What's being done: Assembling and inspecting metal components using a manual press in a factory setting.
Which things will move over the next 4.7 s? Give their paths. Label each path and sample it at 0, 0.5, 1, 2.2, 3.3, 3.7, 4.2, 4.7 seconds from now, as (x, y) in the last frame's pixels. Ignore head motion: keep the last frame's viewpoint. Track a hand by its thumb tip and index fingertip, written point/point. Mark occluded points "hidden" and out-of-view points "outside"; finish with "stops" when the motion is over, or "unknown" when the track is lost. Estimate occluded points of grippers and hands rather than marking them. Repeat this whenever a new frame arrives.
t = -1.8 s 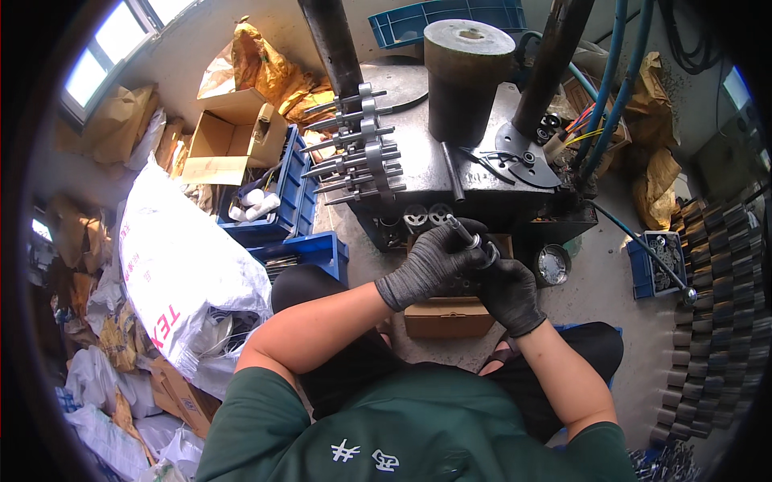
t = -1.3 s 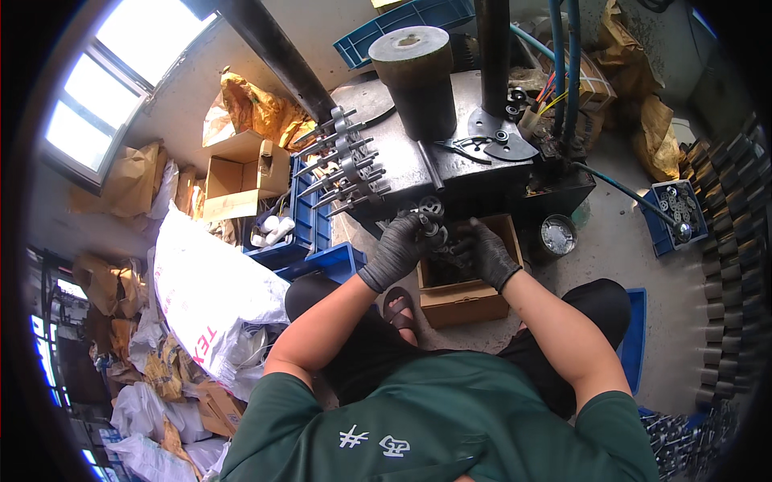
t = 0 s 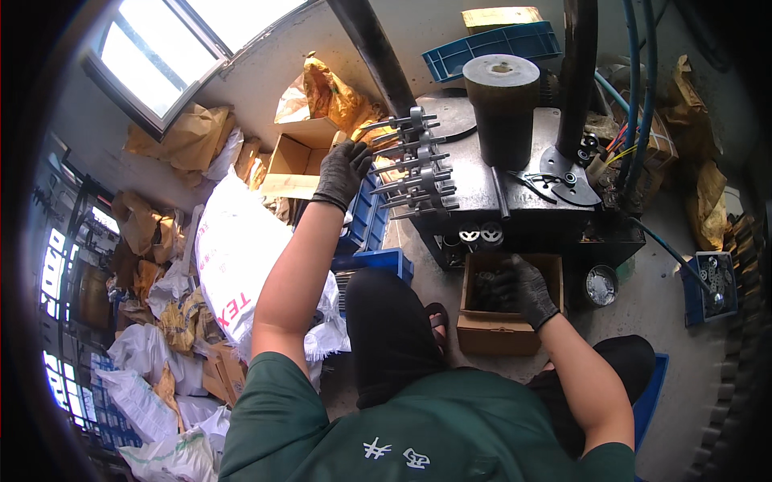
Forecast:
steel shaft: hidden hidden hidden hidden hidden (340, 159) (536, 183) (535, 204)
left hand: (349, 142)/(355, 140) (358, 273)/(358, 275) (377, 303)/(368, 303) (396, 309)/(395, 311) (378, 298)/(378, 292) (340, 170)/(347, 148) (522, 205)/(528, 192) (523, 224)/(527, 215)
right hand: (515, 254)/(502, 265) (596, 266)/(592, 266) (606, 293)/(605, 293) (612, 297)/(613, 295) (597, 292)/(600, 288) (573, 313)/(577, 308) (523, 294)/(523, 281) (510, 296)/(507, 282)

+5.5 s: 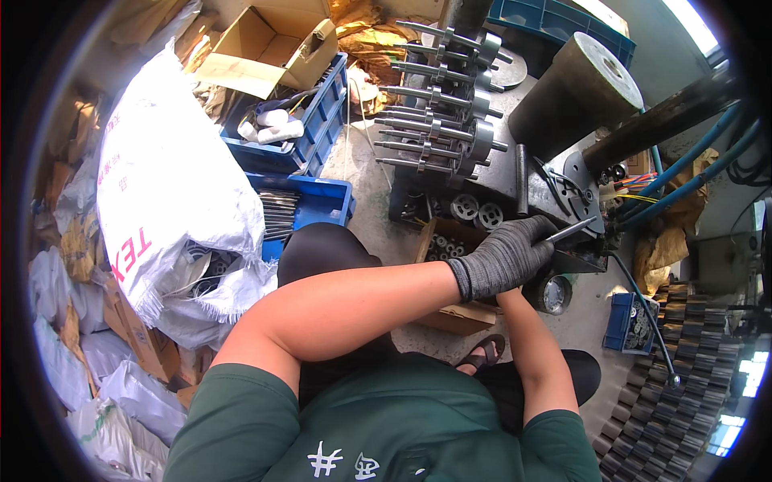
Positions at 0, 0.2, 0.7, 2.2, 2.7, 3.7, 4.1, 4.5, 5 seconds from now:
steel shaft: (566, 233) (567, 230) (543, 258) (525, 269) (527, 276) (476, 225) (482, 218) hidden hidden
round perforated metal rotor: (490, 216) (490, 216) (490, 216) (490, 216) (490, 216) (457, 230) (459, 209) (470, 214) (495, 291)
round perforated metal rotor: (464, 207) (464, 207) (464, 207) (464, 207) (464, 207) (453, 204) (462, 226) (473, 254) (485, 289)
small metal collar ring: hidden hidden (557, 249) (533, 265) (534, 269) hidden hidden hidden hidden
left hand: (546, 247)/(550, 233) (550, 253)/(552, 242) (530, 268)/(529, 263) (521, 262)/(518, 263) (474, 205)/(460, 208) (448, 216)/(444, 207) (447, 216)/(437, 202) (451, 223)/(442, 203) (468, 293)/(470, 268)
right hand: (468, 283)/(463, 264) (495, 283)/(489, 262) (560, 264)/(567, 248) (547, 261)/(532, 249) (544, 260)/(534, 255) (480, 232)/(478, 221) (469, 215)/(470, 209) (461, 215)/(462, 206) (490, 262)/(476, 269)

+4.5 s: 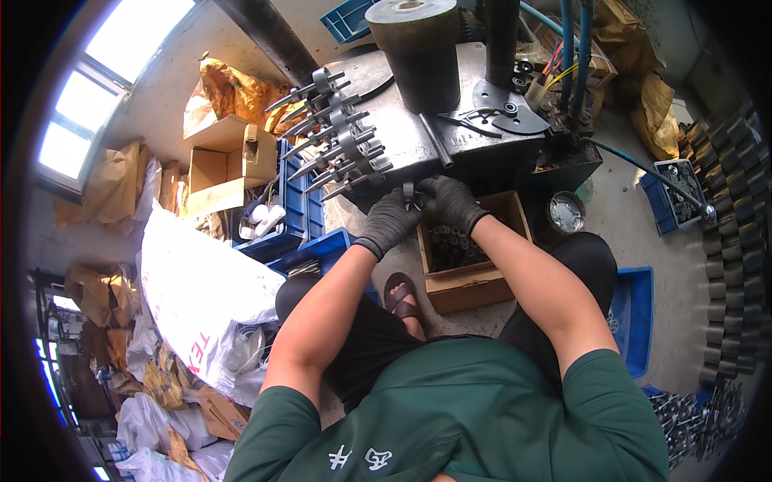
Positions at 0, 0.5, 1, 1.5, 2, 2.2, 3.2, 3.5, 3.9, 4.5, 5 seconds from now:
steel shaft: hidden hidden hidden (517, 234) (511, 243) (506, 239) (506, 241) (492, 229) (474, 198) (473, 178) (470, 179)
round perforated metal rotor: (410, 194) (471, 241) (496, 229) (532, 190) (519, 203) (511, 201) (508, 198) (530, 155) (526, 97) (407, 3) outside
round perforated metal rotor: (432, 223) (455, 244) (463, 241) (448, 199) (432, 188) (454, 188) hidden hidden hidden hidden hidden
small metal collar ring: hidden hidden hidden (524, 226) (513, 236) (508, 234) (507, 225) (491, 224) (470, 189) (464, 165) (461, 165)
left hand: (418, 209)/(405, 199) (463, 257)/(456, 236) (463, 233)/(486, 222) (441, 192)/(445, 191) (428, 186)/(431, 184) (432, 197)/(440, 195) (510, 257)/(513, 245) (503, 256)/(503, 246) (491, 217)/(493, 211) (477, 178)/(472, 170) (478, 179)/(471, 167)
right hand: (421, 199)/(420, 191) (467, 221)/(463, 234) (511, 219)/(485, 215) (548, 184)/(516, 181) (534, 193)/(512, 201) (528, 192)/(507, 196) (507, 191)/(509, 186) (518, 165)/(536, 141) (522, 105)/(535, 82) (415, 5)/outside (484, 12)/outside

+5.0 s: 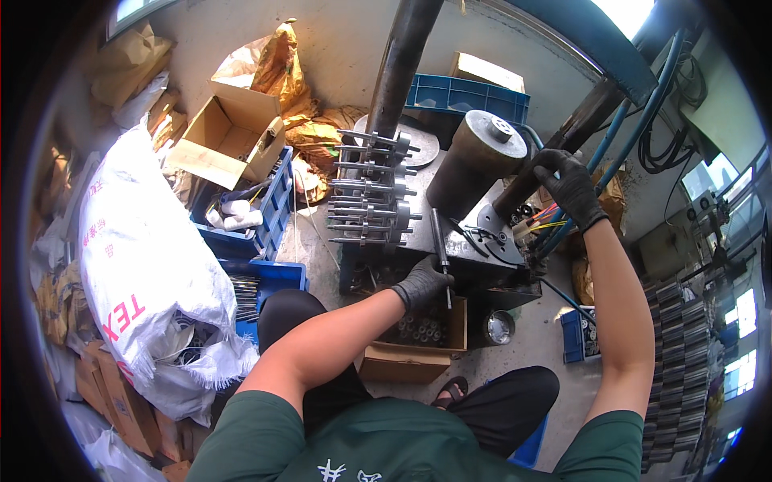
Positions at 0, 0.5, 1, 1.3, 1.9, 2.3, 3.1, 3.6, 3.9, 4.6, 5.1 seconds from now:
steel shaft: (446, 278) (454, 260) (486, 104) (485, 104) (489, 99) (497, 95) hidden hidden hidden hidden hidden
dark steel sleeve tube: (439, 237) (472, 207) (464, 42) (489, 39) (509, 49) (514, 51) (504, 75) stops
blue press lever with ball knob: (569, 301) (610, 319) (634, 286) (625, 282) (598, 316) (578, 323) (573, 323) (603, 275) (577, 305) (571, 316) (569, 317)
small metal collar ring: (444, 265) (457, 249) hidden hidden hidden hidden hidden hidden hidden hidden hidden
left hand: (455, 282)/(449, 269) (458, 259)/(463, 232) (488, 94)/(488, 79) (492, 91)/(493, 79) (495, 98)/(492, 85) (506, 102)/(495, 100) (504, 108)/(496, 106) (498, 116)/(497, 103) (498, 115)/(495, 104) (510, 96)/(500, 100) (503, 97)/(496, 100)
right hand: (536, 170)/(542, 154) (606, 333)/(606, 325) (625, 233)/(633, 221) (620, 234)/(625, 225) (578, 352)/(577, 334) (565, 366)/(569, 369) (569, 364)/(572, 364) (640, 234)/(640, 227) (591, 340)/(587, 328) (578, 361)/(574, 351) (577, 363)/(572, 347)

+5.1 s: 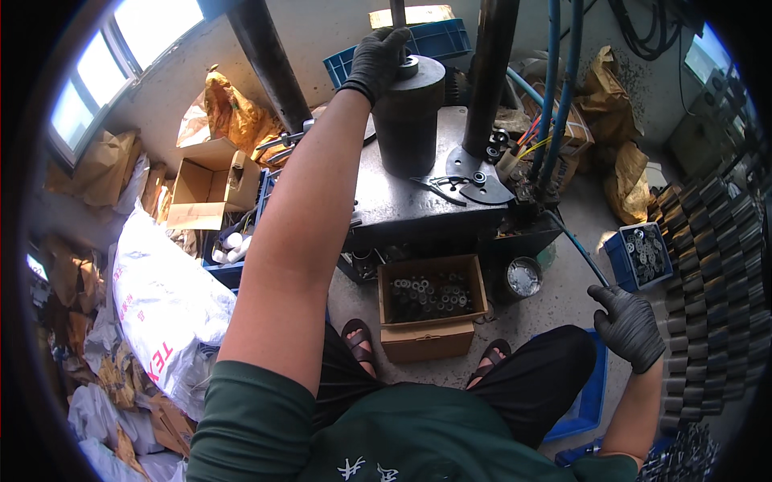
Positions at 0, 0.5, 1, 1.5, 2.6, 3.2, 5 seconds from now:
steel shaft: hidden hidden hidden hidden (424, 257) (431, 267) (278, 157)
round perforated metal rotor: (408, 66) (408, 66) (408, 66) (408, 66) (431, 271) (439, 293) (298, 148)
dark steel sleeve tube: (398, 13) (399, 16) (401, 20) (399, 18) (415, 198) (418, 201) (407, 203)
blue press lever with ball knob: (584, 253) (584, 251) (586, 249) (605, 184) (579, 231) (609, 241) (609, 241)
left hand: (405, 30)/(407, 37) (407, 32)/(410, 38) (407, 33)/(411, 41) (410, 34)/(413, 35) (419, 228)/(430, 241) (432, 248)/(440, 264) (285, 156)/(288, 154)
right hand: (604, 312)/(596, 291) (609, 305)/(604, 287) (609, 302)/(604, 290) (630, 110)/(630, 98) (603, 267)/(602, 243) (463, 279)/(456, 273) (435, 272)/(423, 282)

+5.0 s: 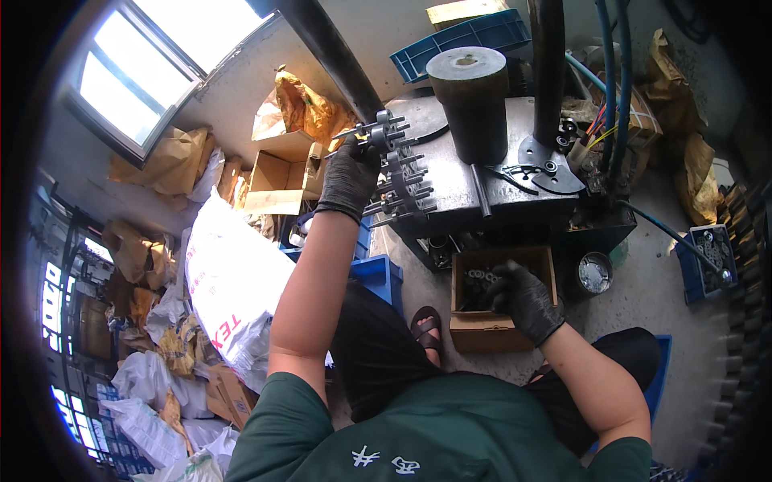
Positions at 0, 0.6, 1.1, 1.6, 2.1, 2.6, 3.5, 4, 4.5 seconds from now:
steel shaft: (359, 145) (381, 141) stops
left hand: (366, 144)/(369, 143) (476, 262)/(480, 251) (474, 238)/(475, 231) unknown
right hand: (509, 259)/(496, 269) (566, 234)/(545, 239) (536, 263)/(525, 266) (519, 279)/(511, 283) (515, 283)/(508, 288) (511, 282)/(503, 286) (501, 281)/(496, 286) (500, 283)/(495, 288) (518, 263)/(514, 265)

